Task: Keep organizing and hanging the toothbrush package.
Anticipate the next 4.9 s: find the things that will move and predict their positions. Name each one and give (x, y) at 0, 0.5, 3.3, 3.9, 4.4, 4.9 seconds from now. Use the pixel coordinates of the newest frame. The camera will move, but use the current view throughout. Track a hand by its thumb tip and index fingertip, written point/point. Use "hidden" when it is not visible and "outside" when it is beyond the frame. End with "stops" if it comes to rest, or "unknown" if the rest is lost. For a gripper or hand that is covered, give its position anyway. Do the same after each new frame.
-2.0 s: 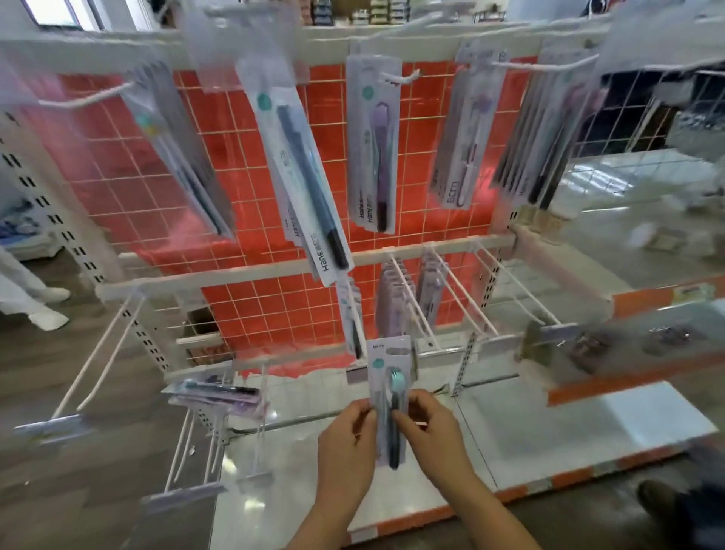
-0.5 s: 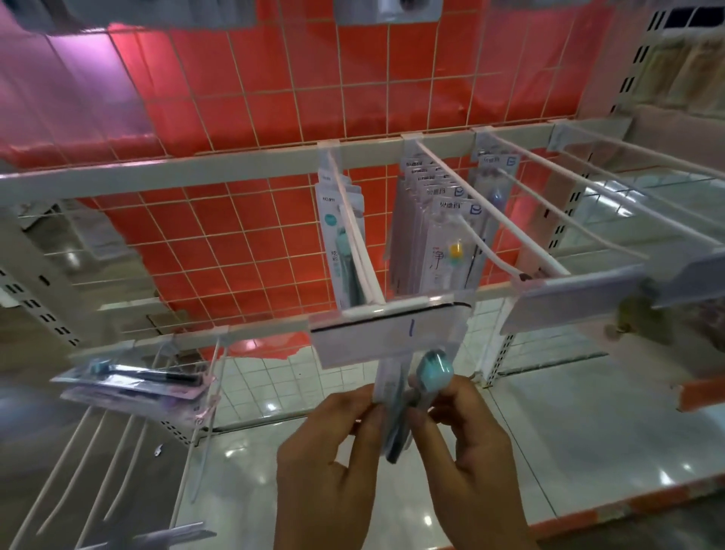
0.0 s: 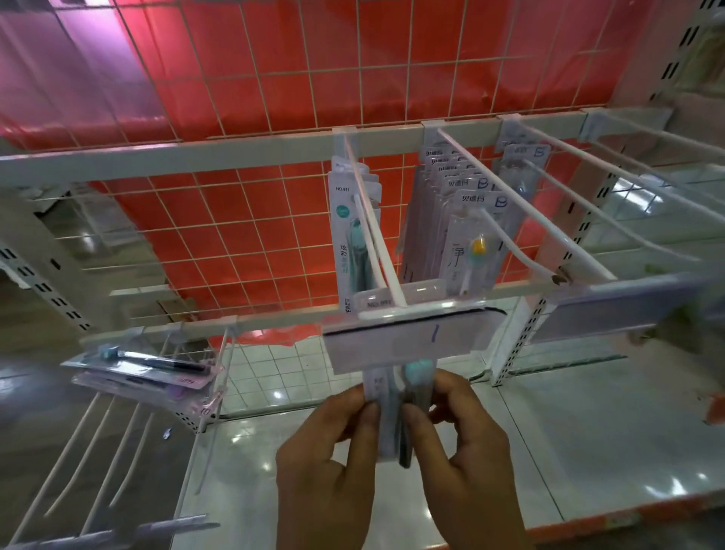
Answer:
teal toothbrush package: (399, 380) (388, 376) (369, 270) stops
left hand: (389, 407)/(381, 371) (367, 399)/(363, 367) (290, 334)/(295, 317) (126, 429)/(131, 417) (119, 420)/(114, 405) (122, 401)/(116, 365)
right hand: (408, 405)/(398, 373) (395, 398)/(389, 378) (369, 350)/(375, 361) (199, 409)/(201, 403) (124, 384)/(149, 343) (137, 384)/(155, 351)

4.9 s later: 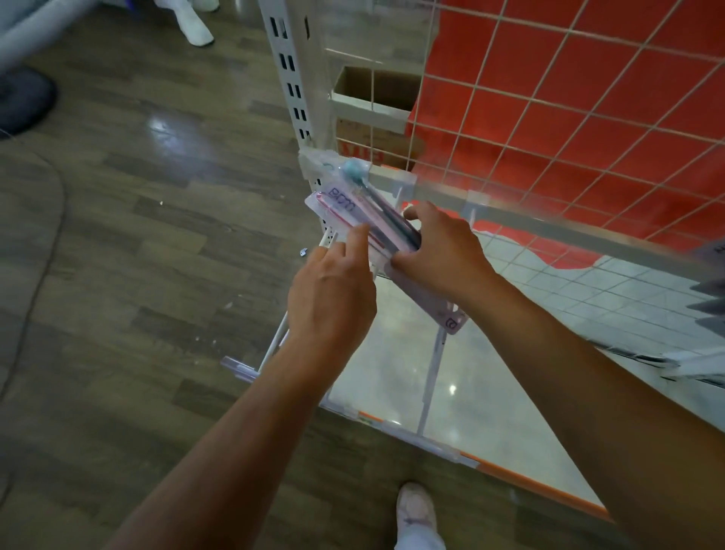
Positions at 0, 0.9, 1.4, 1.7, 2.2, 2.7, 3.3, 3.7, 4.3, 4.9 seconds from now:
teal toothbrush package: (376, 206) (443, 223) (492, 374) hidden hidden hidden hidden hidden hidden hidden
pink toothbrush package: (383, 256) (403, 270) (412, 399) (497, 472) hidden hidden hidden hidden hidden hidden
left hand: (362, 263)/(363, 215) (362, 269)/(383, 243) (449, 443)/(425, 323) unknown
right hand: (379, 248)/(397, 210) (406, 285)/(416, 234) (409, 445)/(455, 401) unknown

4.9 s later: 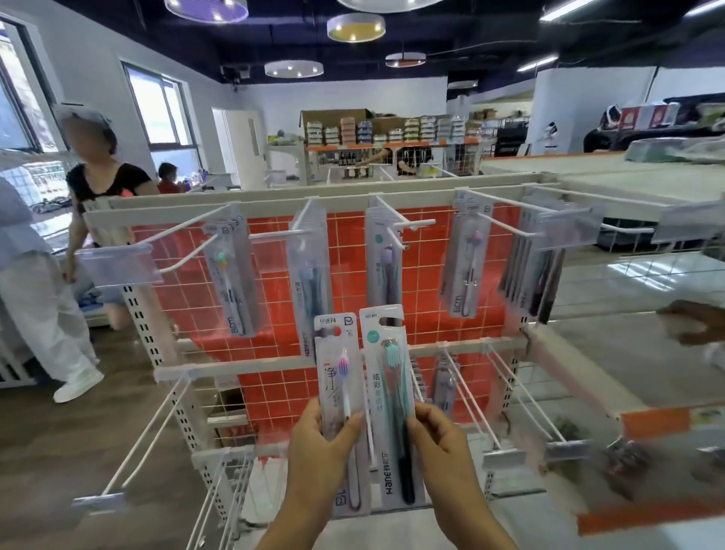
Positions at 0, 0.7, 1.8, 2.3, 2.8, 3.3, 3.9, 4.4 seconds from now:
teal toothbrush package: (393, 406) (503, 407) (543, 384) (549, 363) (540, 357) (533, 357) (526, 358) (538, 363)
pink toothbrush package: (343, 414) (454, 404) (507, 361) (521, 338) (518, 315) (542, 294) (511, 289) (476, 266)
left hand: (367, 411)/(354, 396) (472, 405)/(463, 391) (502, 349)/(513, 345) (513, 334)/(526, 332) (514, 314)/(524, 316) (536, 291)/(545, 305) (505, 286)/(514, 289) (471, 262)/(478, 278)
right hand: (406, 416)/(390, 410) (516, 419)/(501, 413) (555, 390)/(540, 387) (561, 363)/(549, 366) (551, 358)/(539, 360) (539, 355)/(528, 354) (532, 356)/(522, 358) (549, 361)/(537, 363)

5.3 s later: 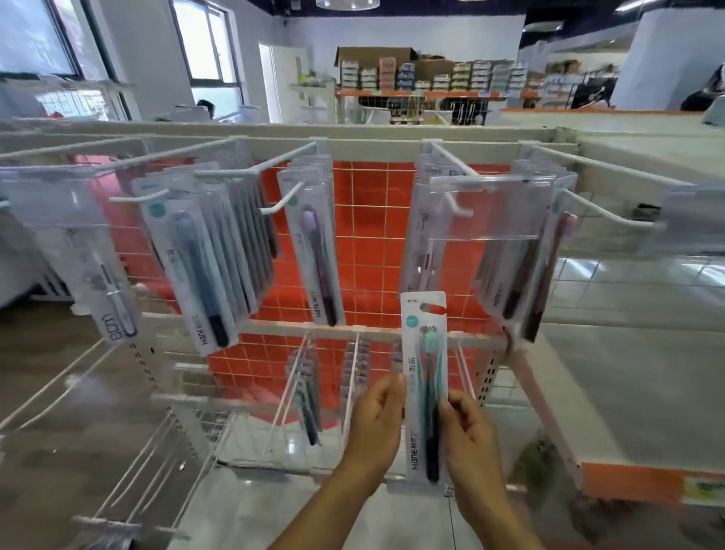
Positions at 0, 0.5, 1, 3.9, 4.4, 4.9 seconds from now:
teal toothbrush package: (426, 389) (335, 418) (268, 467) hidden hidden (302, 399)
left hand: (412, 369)/(425, 385) (322, 404)/(334, 399) (262, 454)/(275, 450) unknown
right hand: (441, 397)/(425, 396) (349, 426)/(331, 427) (272, 465)/(260, 453) unknown

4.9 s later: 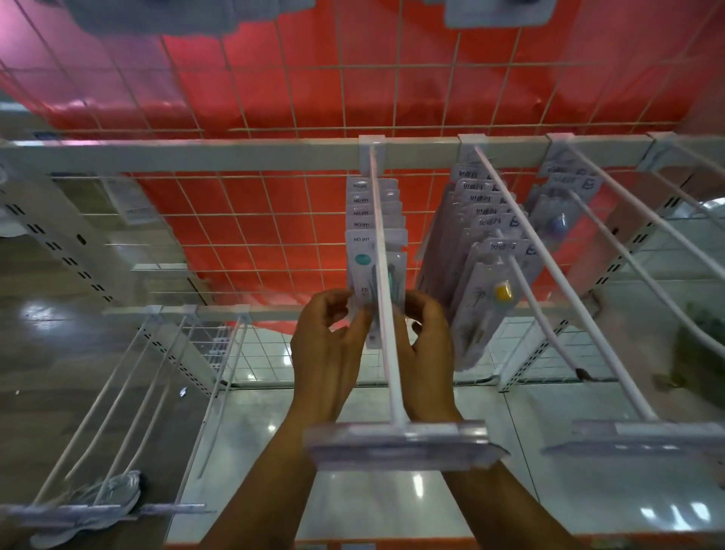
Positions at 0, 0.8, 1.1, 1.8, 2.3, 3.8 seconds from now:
left hand: (372, 308)/(359, 298) (284, 403)/(264, 366) (273, 470)/(247, 399) unknown
right hand: (388, 304)/(396, 289) (488, 460)/(472, 401) outside/(540, 446) unknown

